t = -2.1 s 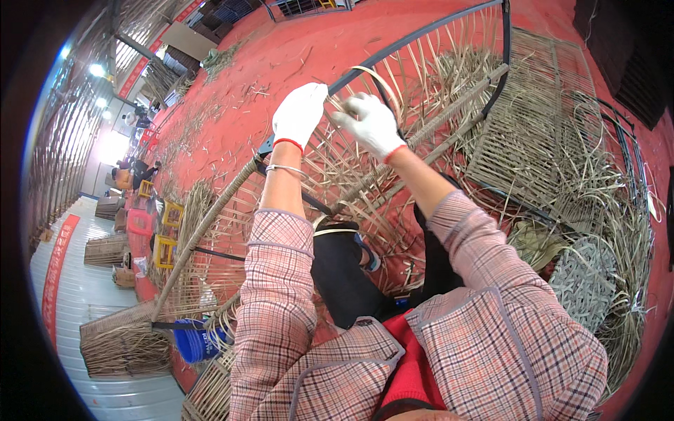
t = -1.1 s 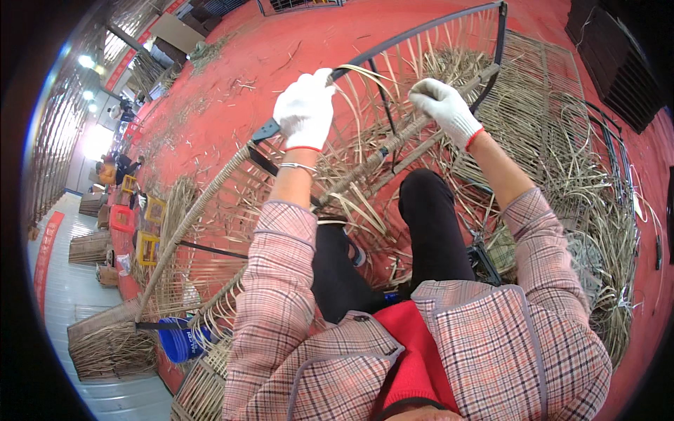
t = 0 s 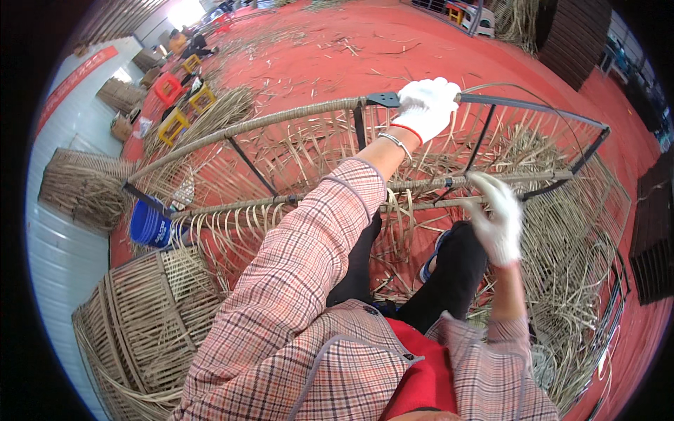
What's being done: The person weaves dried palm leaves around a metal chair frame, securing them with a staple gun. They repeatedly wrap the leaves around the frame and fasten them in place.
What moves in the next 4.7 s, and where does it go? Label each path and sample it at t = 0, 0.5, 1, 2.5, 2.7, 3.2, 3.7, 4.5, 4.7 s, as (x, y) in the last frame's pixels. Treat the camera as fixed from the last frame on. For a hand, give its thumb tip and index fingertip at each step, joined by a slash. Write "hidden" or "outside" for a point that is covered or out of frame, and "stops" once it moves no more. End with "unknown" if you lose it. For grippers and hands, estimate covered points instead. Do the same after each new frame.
dried palm leaf strip: (511, 87) (468, 105) (460, 134) (439, 137) (436, 144) (388, 141) (395, 132) (428, 131) (440, 132)
left hand: (454, 105)/(452, 98) (456, 108)/(452, 101) (442, 135)/(455, 121) (413, 177)/(410, 178) (415, 178)/(413, 179) (430, 196)/(431, 170) (428, 194)/(430, 176) (428, 187)/(423, 164) (429, 189)/(423, 164)
right hand: (476, 199)/(484, 171) (455, 115)/(456, 105) (435, 159)/(434, 151) (412, 204)/(412, 199) (416, 208)/(414, 202) (405, 212)/(406, 214) (405, 215)/(406, 217) (420, 219)/(424, 219) (438, 195)/(442, 194)

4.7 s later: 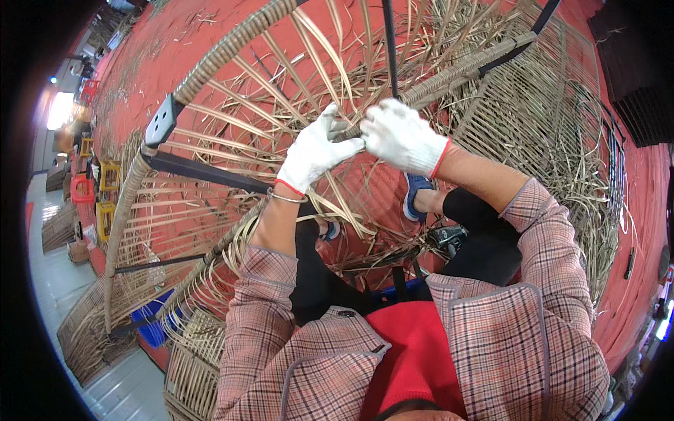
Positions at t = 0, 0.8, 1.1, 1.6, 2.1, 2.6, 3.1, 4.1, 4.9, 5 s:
dried palm leaf strip: (332, 58) (332, 64) (339, 74) (342, 71) (339, 73) (338, 75) (330, 71) (336, 64) (315, 52) (307, 42)
dark gray staple gun: (448, 240) hidden hidden hidden hidden hidden hidden hidden (460, 243) (461, 241)
left hand: (357, 144)/(333, 109) (356, 146)/(348, 120) (352, 138)/(343, 120) (350, 140)/(348, 119) (351, 140)/(349, 119) (361, 136)/(354, 123) (356, 135)/(351, 123) (361, 116)/(357, 116) (336, 92)/(339, 98) (340, 93)/(342, 97)
right hand: (373, 144)/(377, 138) (342, 109)/(345, 103) (362, 97)/(365, 92) (360, 132)/(354, 132) (354, 143)/(358, 139) (354, 140)/(358, 137) (350, 132)/(350, 131) (411, 102)/(400, 109) (444, 254)/(458, 235) (436, 253)/(460, 236)

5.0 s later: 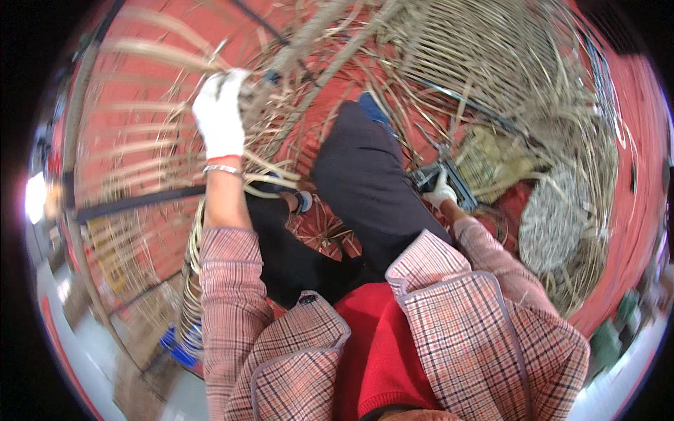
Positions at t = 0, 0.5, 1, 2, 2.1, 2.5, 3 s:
dried palm leaf strip: (184, 42) (216, 58) (227, 57) (251, 79) (250, 80) (251, 80) (225, 55)
dark gray staple gun: (442, 179) (417, 136) (330, 122) (336, 121) (338, 120) (335, 123) (332, 119)
right hand: (421, 195)/(443, 171) (415, 151)/(410, 135) (335, 126)/(322, 112) (332, 134)/(329, 113) (333, 137)/(328, 117) (330, 135)/(326, 115) (337, 117)/(319, 117)

